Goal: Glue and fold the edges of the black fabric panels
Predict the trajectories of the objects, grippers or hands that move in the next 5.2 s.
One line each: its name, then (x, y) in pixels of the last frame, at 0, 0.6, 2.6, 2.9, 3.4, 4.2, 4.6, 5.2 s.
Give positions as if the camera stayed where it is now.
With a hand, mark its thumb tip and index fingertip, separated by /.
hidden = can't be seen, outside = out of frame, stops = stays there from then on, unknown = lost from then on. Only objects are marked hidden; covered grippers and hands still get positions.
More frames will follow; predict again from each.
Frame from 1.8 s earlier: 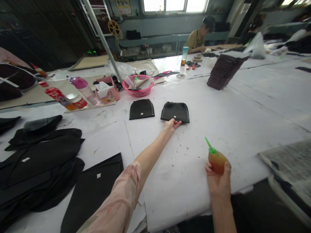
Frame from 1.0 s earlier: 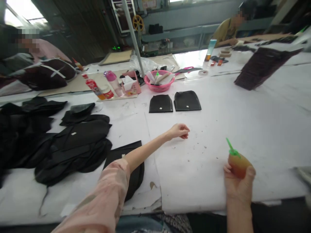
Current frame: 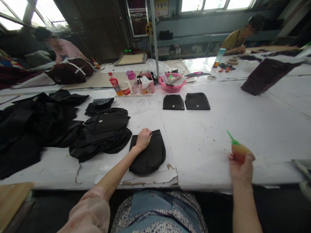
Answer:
amber glue bottle with green nozzle: (241, 152) (241, 152) (222, 148) (223, 152) (227, 161) (233, 179) (233, 182) (234, 197)
black fabric panel: (148, 153) (166, 154) hidden (186, 150) (186, 150) (187, 150) (187, 150) (189, 153)
left hand: (152, 135)/(152, 135) (165, 134)/(164, 137) unknown
right hand: (248, 153)/(243, 150) (248, 153)/(243, 150) (217, 148)/(230, 143) (219, 151)/(230, 145) (222, 160)/(234, 153) (226, 177)/(240, 170) (226, 182)/(241, 175) (227, 195)/(242, 188)

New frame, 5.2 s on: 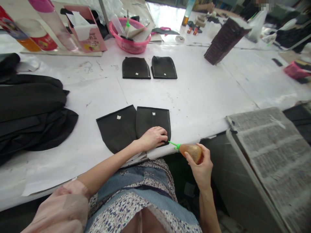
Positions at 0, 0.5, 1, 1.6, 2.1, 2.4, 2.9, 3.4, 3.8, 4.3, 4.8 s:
amber glue bottle with green nozzle: (191, 152) (191, 152) (192, 153) (205, 153) (196, 152) (193, 149) (192, 151) (191, 150) (191, 152) (190, 154) (188, 155)
left hand: (166, 142)/(165, 142) (165, 143)/(165, 142) (165, 142)/(165, 142) (169, 137)/(168, 135) (171, 134)/(171, 132) (171, 134)/(171, 131) (171, 133)/(171, 131) (171, 133)/(171, 131) (171, 133)/(171, 131) (172, 132)/(172, 130) (164, 138)/(168, 132)
right hand: (186, 153)/(197, 144) (188, 152)/(196, 144) (188, 154)/(197, 144) (204, 154)/(209, 146) (190, 153)/(203, 147) (188, 150)/(200, 144) (186, 152)/(198, 146) (185, 151)/(197, 145) (186, 152)/(198, 145) (184, 156)/(196, 148) (183, 157)/(195, 149)

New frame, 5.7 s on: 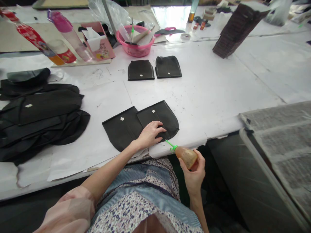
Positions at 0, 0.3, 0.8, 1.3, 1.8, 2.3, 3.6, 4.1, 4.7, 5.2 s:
amber glue bottle with green nozzle: (186, 157) (182, 157) (178, 156) (176, 157) (177, 157) (206, 157) (194, 156) (194, 155) (187, 155) (185, 155)
black fabric panel: (158, 121) (158, 121) (158, 121) (158, 122) (159, 122) (164, 121) (165, 122) stops
left hand: (161, 138)/(166, 132) (161, 139)/(165, 132) (156, 138)/(163, 134) (155, 137)/(163, 134) (155, 137)/(163, 134) (175, 135)/(174, 128) (175, 132)/(175, 126) (177, 132)/(176, 126) (175, 130)/(174, 124) (158, 130)/(158, 125)
right hand: (180, 159)/(193, 150) (177, 159)/(189, 150) (172, 159)/(184, 150) (171, 159)/(183, 150) (171, 159)/(183, 149) (203, 156)/(212, 153) (186, 155)/(202, 151) (186, 154)/(202, 151) (181, 156)/(195, 151) (178, 157)/(192, 150)

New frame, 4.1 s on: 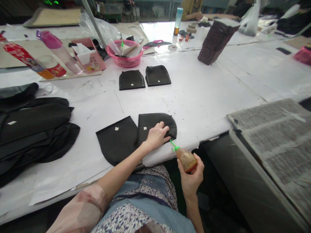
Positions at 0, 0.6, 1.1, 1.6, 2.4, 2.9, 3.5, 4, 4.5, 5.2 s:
amber glue bottle with green nozzle: (187, 160) (180, 160) (178, 161) (171, 161) (168, 161) (165, 162) (177, 157) (198, 143) (203, 120) (203, 120)
black fabric panel: (157, 129) (157, 129) (158, 129) (158, 128) (158, 128) (158, 128) (158, 128) (158, 129) (158, 130) (164, 126)
left hand: (170, 137)/(168, 131) (167, 136)/(166, 130) (151, 137)/(151, 132) (154, 136)/(152, 132) (149, 136)/(150, 133) (149, 136)/(150, 133) (149, 136)/(150, 133) (144, 132)/(141, 131) (142, 130)/(139, 135) (151, 126)/(151, 121)
right hand: (179, 160)/(194, 155) (174, 162)/(187, 155) (171, 163)/(184, 155) (165, 163)/(178, 154) (162, 164)/(175, 153) (159, 165)/(171, 154) (178, 156)/(179, 152) (202, 142)/(197, 138) (211, 119)/(204, 116) (209, 118)/(203, 116)

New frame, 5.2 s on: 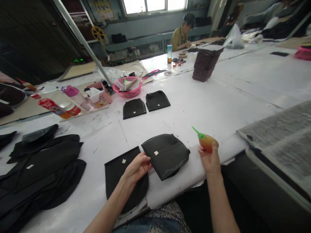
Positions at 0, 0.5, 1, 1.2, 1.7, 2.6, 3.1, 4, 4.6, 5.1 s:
amber glue bottle with green nozzle: (207, 143) (212, 142) (212, 143) (211, 143) (211, 143) (205, 142) (181, 159) (174, 151) (173, 152) (174, 158)
black fabric panel: (166, 155) (171, 103) (191, 112) (187, 105) (184, 100) stops
black fabric panel: (125, 178) (125, 178) (125, 178) (125, 178) (125, 178) (128, 179) (143, 170) stops
left hand: (151, 158)/(152, 151) (170, 105)/(167, 99) (191, 118)/(189, 118) (187, 112)/(188, 111) (184, 102)/(185, 104) (136, 172)/(137, 164) (151, 177)/(153, 161) stops
right hand: (214, 141)/(207, 138) (218, 141)/(211, 137) (218, 141)/(210, 137) (218, 141)/(210, 138) (217, 140)/(210, 138) (210, 141)/(207, 137) (180, 160)/(185, 154) (167, 153)/(180, 141) (167, 156)/(177, 141) unknown

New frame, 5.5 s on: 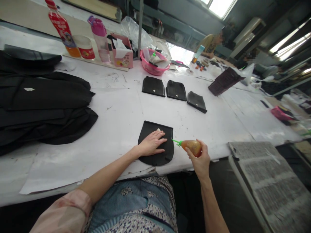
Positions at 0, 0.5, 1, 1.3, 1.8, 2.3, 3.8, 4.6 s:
amber glue bottle with green nozzle: (192, 147) (193, 153) (193, 158) (193, 162) (194, 169) (194, 177) (203, 177) (193, 178)
left hand: (164, 151)/(167, 141) (164, 151)/(166, 141) (169, 165)/(167, 150) (168, 165)/(167, 150) (167, 164)/(167, 150) (167, 164)/(167, 149) (167, 163)/(170, 145) (170, 160)/(171, 144)

